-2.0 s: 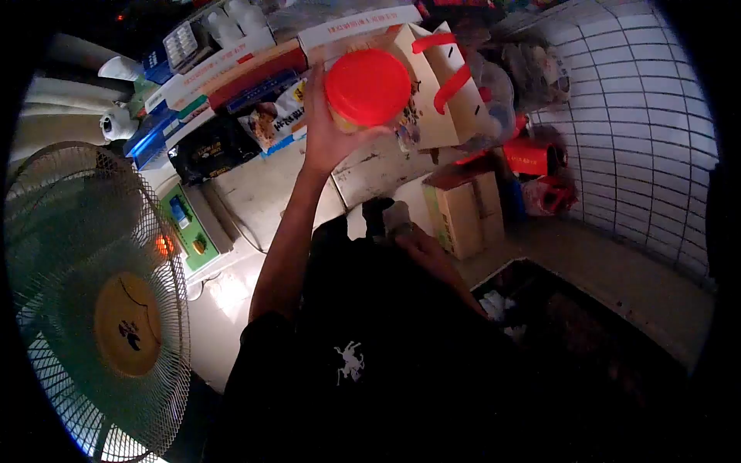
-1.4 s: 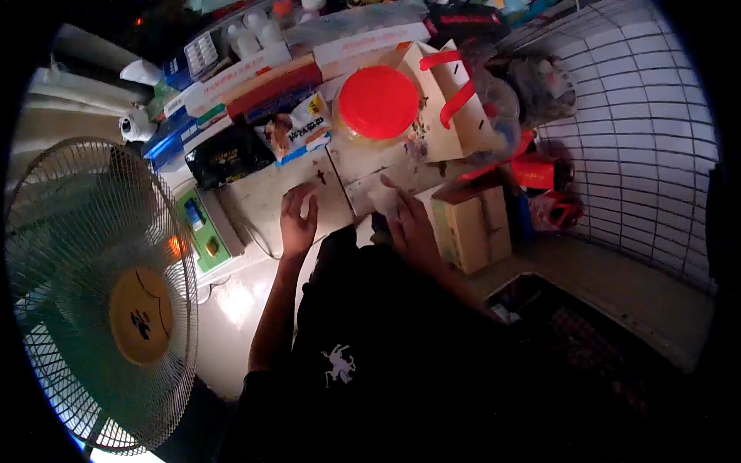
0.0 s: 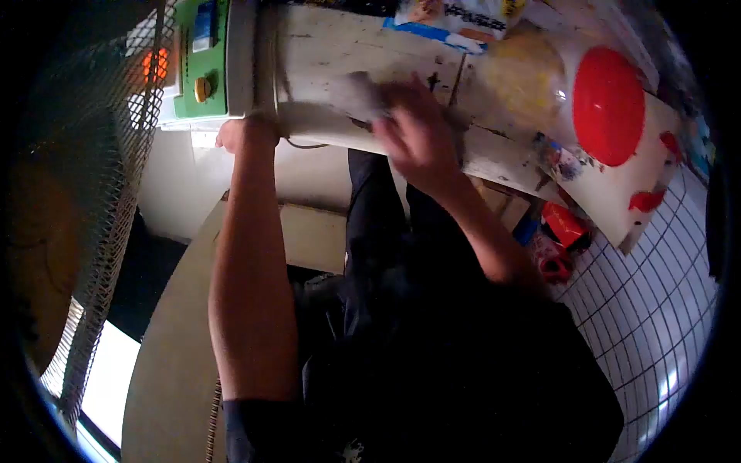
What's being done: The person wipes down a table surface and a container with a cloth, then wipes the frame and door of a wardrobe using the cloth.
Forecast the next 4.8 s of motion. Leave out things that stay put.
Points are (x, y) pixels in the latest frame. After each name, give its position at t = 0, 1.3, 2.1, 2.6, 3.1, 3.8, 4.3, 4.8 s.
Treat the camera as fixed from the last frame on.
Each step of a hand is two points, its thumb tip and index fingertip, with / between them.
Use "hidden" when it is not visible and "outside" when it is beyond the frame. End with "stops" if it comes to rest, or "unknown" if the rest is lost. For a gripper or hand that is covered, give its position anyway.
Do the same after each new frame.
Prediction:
grey cleaning cloth: (368, 98) (288, 77) (261, 125) (353, 64) (337, 78) (337, 89) (409, 122) (441, 162)
left hand: (222, 119)/(240, 105) (249, 97)/(236, 131) (230, 107)/(229, 139) (239, 113)/(229, 140) (217, 141)/(236, 133) (225, 139)/(229, 148) (222, 132)/(231, 137) (224, 136)/(231, 139)
right hand: (382, 121)/(378, 95) (274, 68)/(292, 70) (244, 94)/(257, 97) (348, 64)/(371, 63) (312, 57)/(332, 54) (310, 66)/(324, 62) (381, 93)/(395, 95) (420, 137)/(433, 140)

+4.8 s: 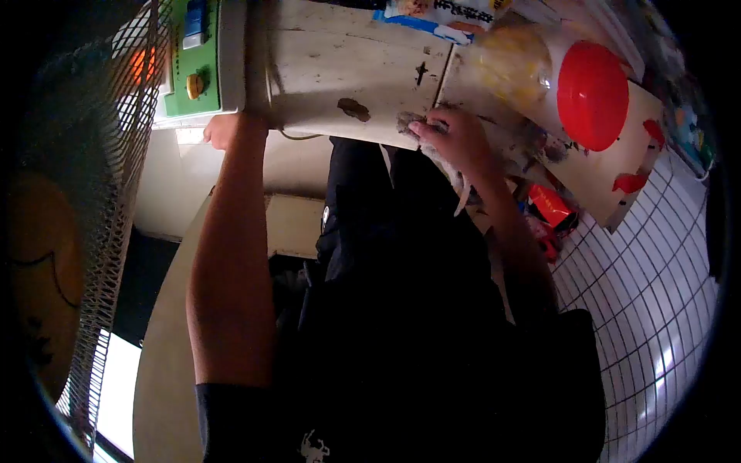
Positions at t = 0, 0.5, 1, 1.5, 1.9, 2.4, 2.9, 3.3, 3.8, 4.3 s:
grey cleaning cloth: (431, 148) (370, 147) (430, 123) (419, 133) (414, 140) (420, 129) (409, 108) (378, 31) (335, 27) (300, 23)
left hand: (216, 130)/(223, 133) (241, 95)/(217, 118) (244, 101)/(214, 107) (238, 97)/(216, 110) (244, 94)/(220, 98) (232, 93)/(214, 130) (239, 104)/(219, 133) (244, 86)/(219, 136) (219, 125)/(218, 136) (204, 129)/(231, 126)
right hand: (411, 126)/(422, 127) (350, 123)/(367, 125) (418, 77)/(429, 77) (416, 89)/(426, 90) (418, 92)/(420, 99) (423, 84)/(425, 90) (402, 59)/(417, 65) (370, 54)/(373, 35) (331, 64)/(310, 27) (299, 49)/(284, 16)

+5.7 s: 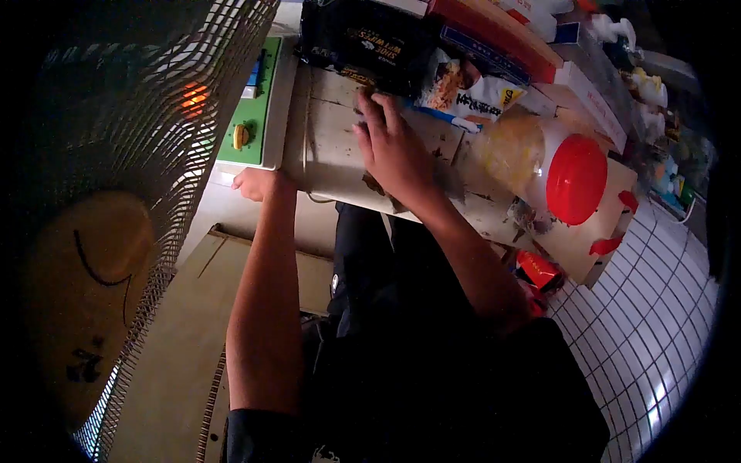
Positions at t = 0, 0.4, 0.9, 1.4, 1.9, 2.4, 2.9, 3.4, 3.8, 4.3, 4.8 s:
grey cleaning cloth: (367, 116) (350, 106) (356, 99) (357, 99) (417, 139) (493, 274) (516, 254) (520, 257) (504, 260) (473, 245) (461, 232)
left hand: (232, 183)/(257, 174) (247, 162)/(245, 184) (245, 166)/(248, 183) (232, 181)/(255, 174) (246, 160)/(247, 183) (277, 167)/(262, 160) (298, 192)/(302, 197) (541, 429)/(543, 431) (515, 420)/(520, 418) (396, 398)/(417, 386) (355, 368)/(368, 358)
right hand: (359, 129)/(362, 94) (351, 126)/(341, 97) (366, 122)/(336, 88) (375, 121)/(344, 94) (427, 163)/(403, 130) (463, 243)/(462, 217) (504, 264)/(526, 245) (502, 268)/(532, 253) (489, 266)/(520, 256) (466, 243)/(491, 220) (447, 240)/(462, 219)

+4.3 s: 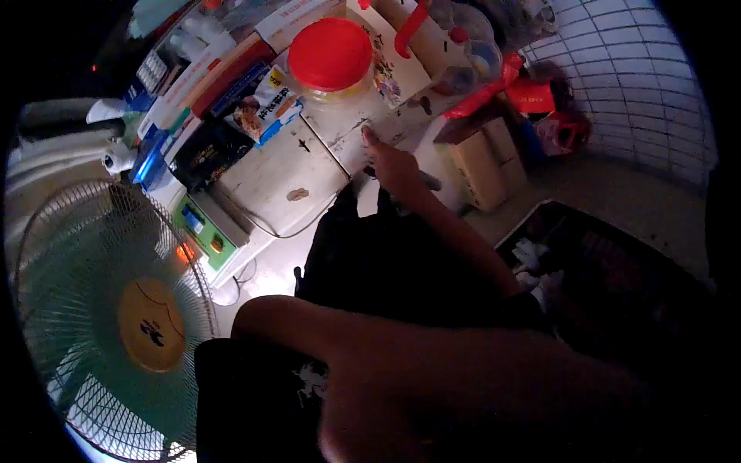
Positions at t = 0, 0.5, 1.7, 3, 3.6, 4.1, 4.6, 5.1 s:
grey cleaning cloth: (380, 153) (348, 160) (396, 181) (309, 160) (372, 166) (363, 165) (310, 201) (287, 213)
left hand: (235, 277)/(235, 264) (284, 293)/(286, 282) (168, 312)/(165, 297) (160, 377)/(154, 360) (192, 317)/(192, 296) (239, 197)/(248, 183) (292, 231)/(286, 221) (282, 252)/(289, 248)
right hand: (375, 158)/(366, 128) (343, 175)/(340, 154) (340, 178)/(330, 157) (311, 165)/(291, 145) (321, 172)/(301, 153) (305, 160)/(292, 140) (321, 208)/(300, 201) (302, 220)/(273, 221)

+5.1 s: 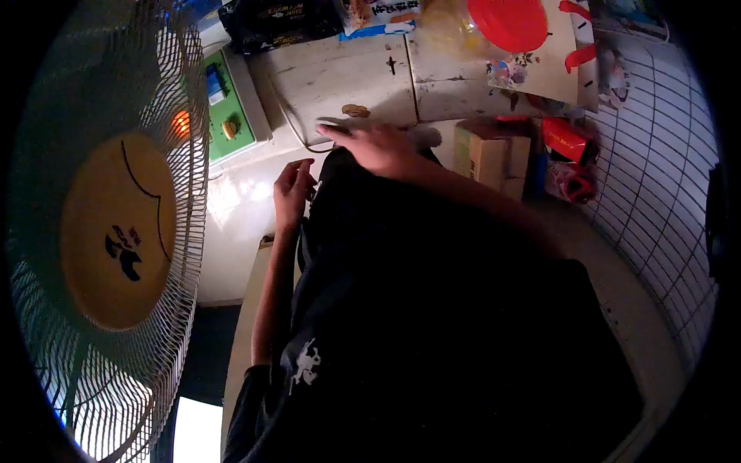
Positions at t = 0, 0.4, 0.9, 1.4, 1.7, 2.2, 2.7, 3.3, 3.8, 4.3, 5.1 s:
grey cleaning cloth: (342, 125) (323, 120) (335, 120) (374, 148) (381, 138) (379, 113) (411, 180) (389, 144) (357, 148) (340, 144) (344, 149)
left hand: (307, 166)/(314, 164) (323, 158)/(312, 127) (326, 168)/(322, 126) (330, 131)/(324, 105) (339, 122)/(342, 113) (338, 102)/(338, 87) (379, 193)/(375, 201) (384, 115)/(406, 130) (321, 113)/(355, 116) (316, 116)/(340, 138) (318, 126)/(345, 147)
right hand: (354, 141)/(321, 127) (327, 133)/(309, 113) (329, 133)/(317, 118) (350, 130)/(340, 120) (380, 113)/(374, 112) (405, 124)/(401, 99) (449, 164)/(432, 140) (381, 121)/(373, 103) (336, 117)/(343, 112) (322, 121)/(332, 118) (326, 124)/(333, 119)

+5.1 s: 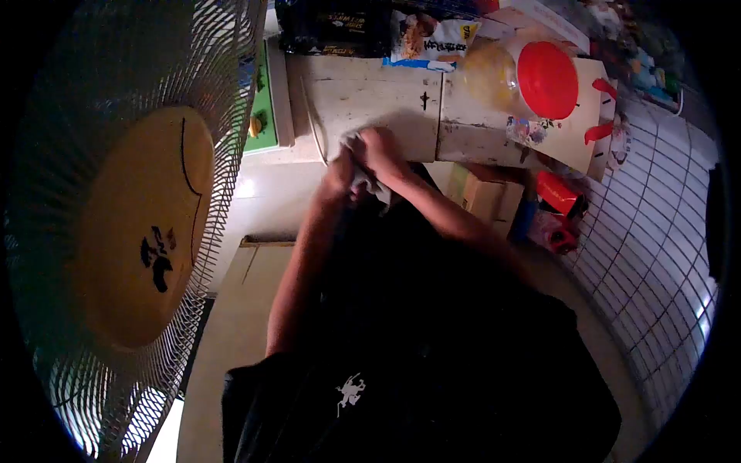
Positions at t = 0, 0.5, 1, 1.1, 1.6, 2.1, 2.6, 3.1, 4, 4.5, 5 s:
grey cleaning cloth: (364, 171) (450, 182) (431, 182) (432, 184) (441, 175) (454, 164) (442, 141) (438, 142) (433, 150) (429, 158) (403, 133)
left hand: (344, 143)/(364, 169) (432, 189)/(429, 175) (422, 162)/(424, 152) (414, 157)/(417, 150) (425, 168)/(421, 160) (453, 174)/(449, 151) (438, 139)/(446, 99) (437, 135)/(442, 101) (437, 146)/(439, 109) (401, 152)/(414, 124) (421, 143)/(407, 107)
right hand: (351, 143)/(358, 139) (462, 188)/(465, 160) (446, 196)/(458, 168) (446, 193)/(458, 164) (462, 167)/(454, 159) (462, 148)/(464, 154) (450, 94)/(453, 111) (453, 94)/(447, 102) (441, 100)/(442, 107) (449, 134)/(441, 128) (442, 175)/(441, 168)

